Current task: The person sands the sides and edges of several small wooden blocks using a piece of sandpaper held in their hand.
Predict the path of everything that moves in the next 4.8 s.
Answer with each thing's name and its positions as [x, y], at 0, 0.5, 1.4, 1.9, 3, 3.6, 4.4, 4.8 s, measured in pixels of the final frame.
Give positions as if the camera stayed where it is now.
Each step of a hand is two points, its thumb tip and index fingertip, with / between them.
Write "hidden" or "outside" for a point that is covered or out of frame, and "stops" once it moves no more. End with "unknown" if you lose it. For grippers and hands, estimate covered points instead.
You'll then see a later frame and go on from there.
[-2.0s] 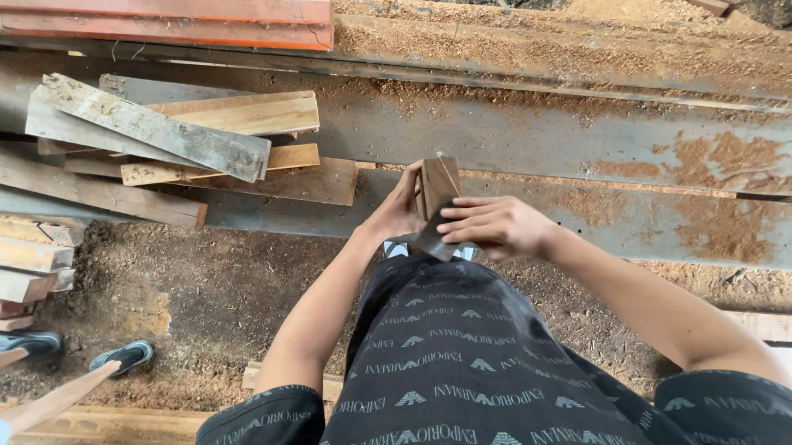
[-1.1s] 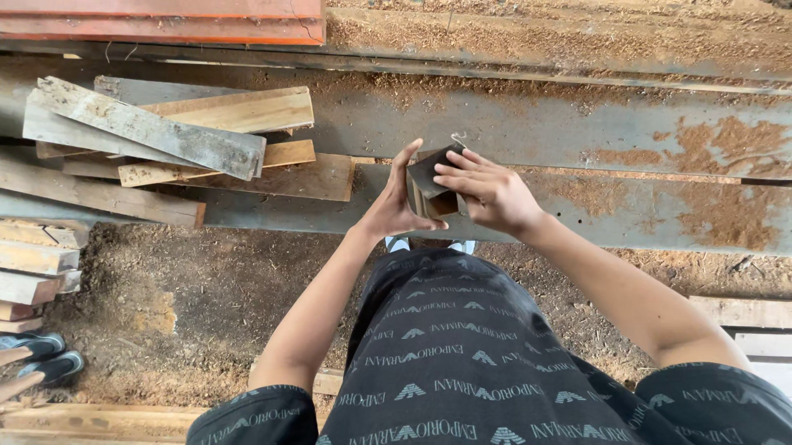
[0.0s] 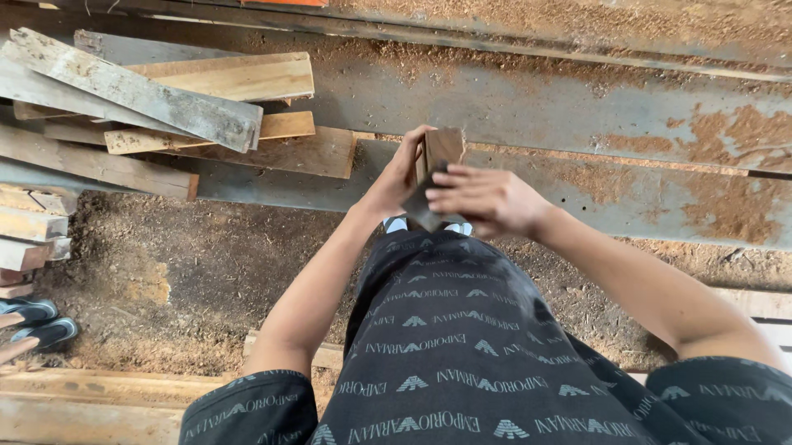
thick brown wooden block: [443, 161] [442, 163] [441, 166] [440, 168] [489, 180] [594, 152] [643, 139] [635, 136]
dark piece of sandpaper: [427, 201] [432, 206] [440, 209] [453, 177] [524, 191] [623, 263] [615, 327] [616, 320]
left hand: [443, 183]/[434, 128] [443, 190]/[432, 130] [447, 210]/[434, 130] [446, 209]/[435, 131] [467, 218]/[472, 140] [532, 209]/[614, 180] [590, 214]/[615, 225] [570, 204]/[609, 220]
right hand: [462, 205]/[434, 198] [478, 217]/[443, 211] [480, 223]/[449, 218] [478, 194]/[454, 198] [555, 230]/[537, 212] [626, 276]/[626, 265] [618, 335]/[609, 336] [622, 329]/[621, 321]

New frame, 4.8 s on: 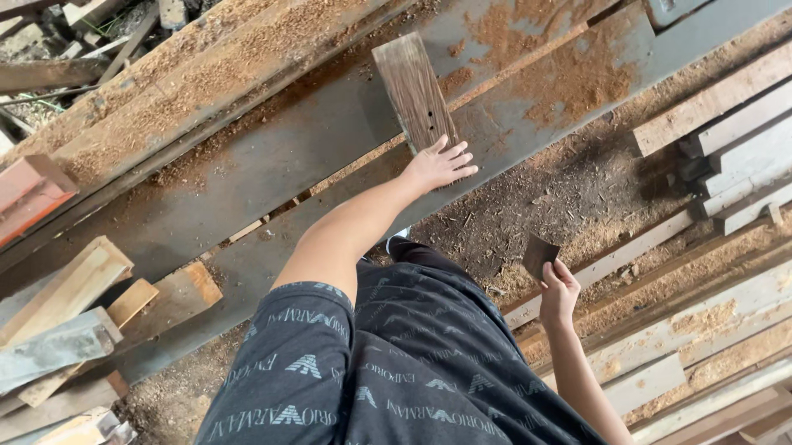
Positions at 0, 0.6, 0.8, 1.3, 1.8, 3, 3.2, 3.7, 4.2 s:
thick brown wooden block: [417, 101] [478, 125] stops
dark piece of sandpaper: [540, 257] [512, 237] [522, 242] [528, 240] [509, 228] [484, 218] [483, 220] [478, 221] [472, 220]
stained whitish-grey plank: [49, 351] [49, 351] [49, 351] [49, 351] [49, 351] [49, 351] [49, 351] [119, 292] [124, 248]
left hand: [438, 175]/[478, 168] [403, 226]/[413, 223] [349, 215]/[357, 199] [217, 208]/[174, 207] [285, 238]/[263, 218] [286, 259]/[279, 219] [291, 272]/[274, 224] [157, 259]/[117, 303] [128, 236]/[94, 272]
right hand: [548, 263]/[546, 254] [525, 237]/[522, 231] [532, 246]/[523, 236] [541, 241]/[531, 233] [519, 230]/[512, 223] [493, 216]/[483, 215] [492, 217]/[482, 217] [486, 219]/[479, 216] [483, 218]/[476, 217]

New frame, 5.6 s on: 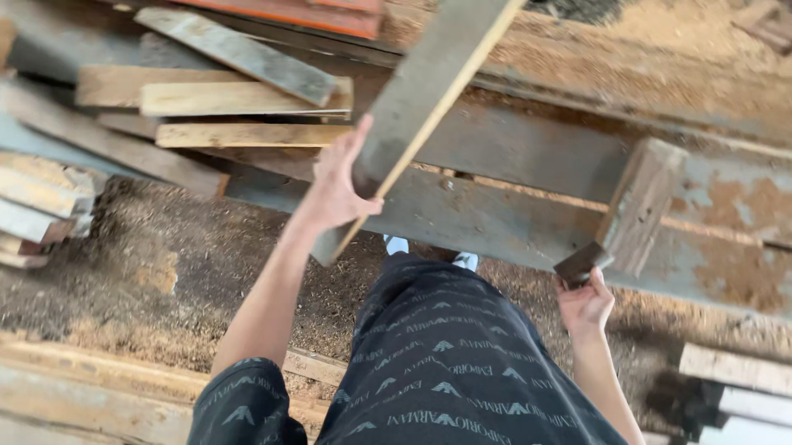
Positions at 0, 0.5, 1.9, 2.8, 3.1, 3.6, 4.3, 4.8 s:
dark piece of sandpaper: [582, 263] [598, 284] [505, 245] [495, 246] [493, 248] [489, 254] [506, 242] [491, 259]
smooth thin grey plank: [415, 105] [488, 221] [446, 236] stops
left hand: [380, 210]/[365, 120] [425, 258]/[464, 218] [449, 259]/[465, 217] stops
right hand: [598, 270]/[589, 259] [612, 293]/[605, 283] [508, 260]/[496, 247] [503, 268]/[490, 250] [504, 256]/[494, 240] [504, 273]/[490, 258] [522, 257]/[510, 240] [512, 280]/[498, 260]

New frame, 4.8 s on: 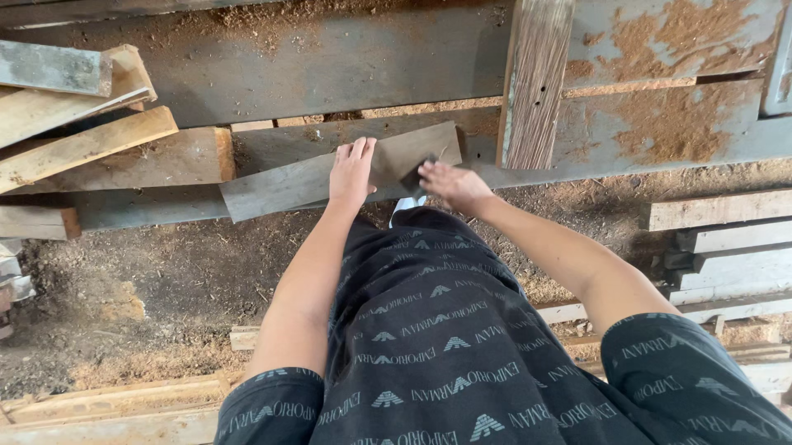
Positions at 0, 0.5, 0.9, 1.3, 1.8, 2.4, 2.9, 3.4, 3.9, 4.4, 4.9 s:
dark piece of sandpaper: [420, 176] [424, 170] [426, 162] [426, 166] [445, 134] [429, 183] [448, 140] [431, 147] [415, 172] [421, 157] [422, 152]
left hand: [370, 191]/[372, 141] [398, 163]/[402, 123] [400, 171]/[401, 128] [401, 183]/[400, 128] [394, 182]/[391, 129] [393, 184]/[386, 138] stops
right hand: [447, 191]/[427, 175] [441, 185]/[426, 173] [450, 179]/[433, 164] [444, 177]/[426, 168] [454, 151]/[450, 138] [445, 189]/[429, 180] [472, 156]/[452, 146] [453, 153]/[440, 139] [437, 179]/[419, 171] [431, 177]/[427, 165] [423, 173]/[423, 163]

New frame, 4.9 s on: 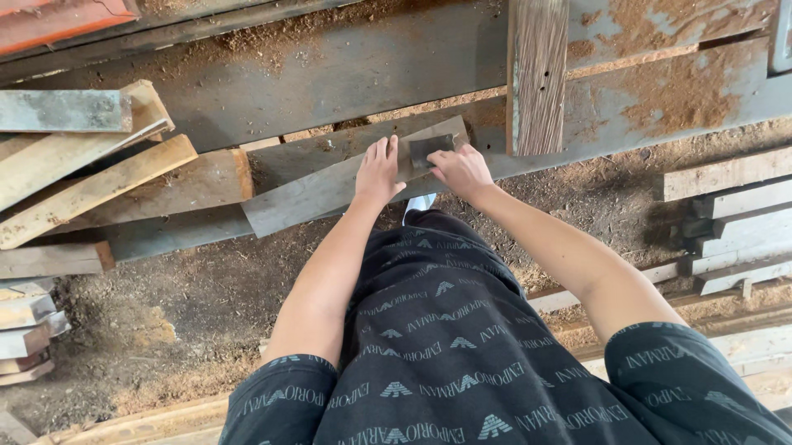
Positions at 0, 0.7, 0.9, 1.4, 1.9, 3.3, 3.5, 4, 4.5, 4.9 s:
dark piece of sandpaper: [431, 151] [426, 149] [421, 161] [427, 146] [440, 134] [437, 129] [408, 170] [436, 126] [418, 147] [427, 130]
left hand: [402, 187]/[392, 136] [399, 183]/[392, 135] [392, 191]/[390, 137] [389, 188]/[384, 138] stops
right hand: [433, 171]/[432, 162] [431, 165]/[429, 154] [425, 170]/[425, 162] [423, 163]/[426, 163] [437, 154]/[436, 146] [432, 145]/[430, 140] [417, 178]/[410, 170] [434, 149]/[428, 138] [427, 161]/[418, 150] [429, 151]/[424, 140]

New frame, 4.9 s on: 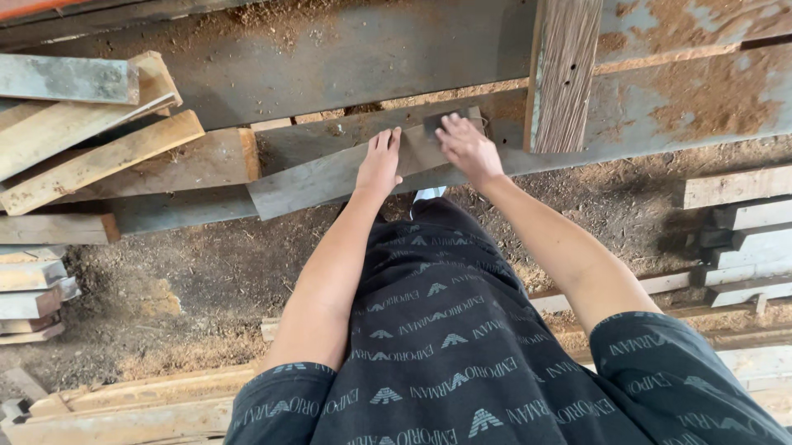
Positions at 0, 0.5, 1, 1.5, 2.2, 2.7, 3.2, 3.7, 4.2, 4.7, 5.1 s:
dark piece of sandpaper: [444, 125] [436, 157] [437, 174] [469, 149] [436, 165] [441, 141] [448, 130] [461, 122] [456, 118] [448, 132] [451, 122]
right hand: [444, 147]/[440, 136] [443, 169]/[443, 162] [451, 193]/[439, 180] [478, 167]/[468, 152] [452, 185]/[438, 172] [450, 166]/[440, 153] [460, 145]/[449, 135] [462, 142]/[457, 128] [453, 133]/[450, 120] [443, 144]/[441, 131] [449, 144]/[445, 129]

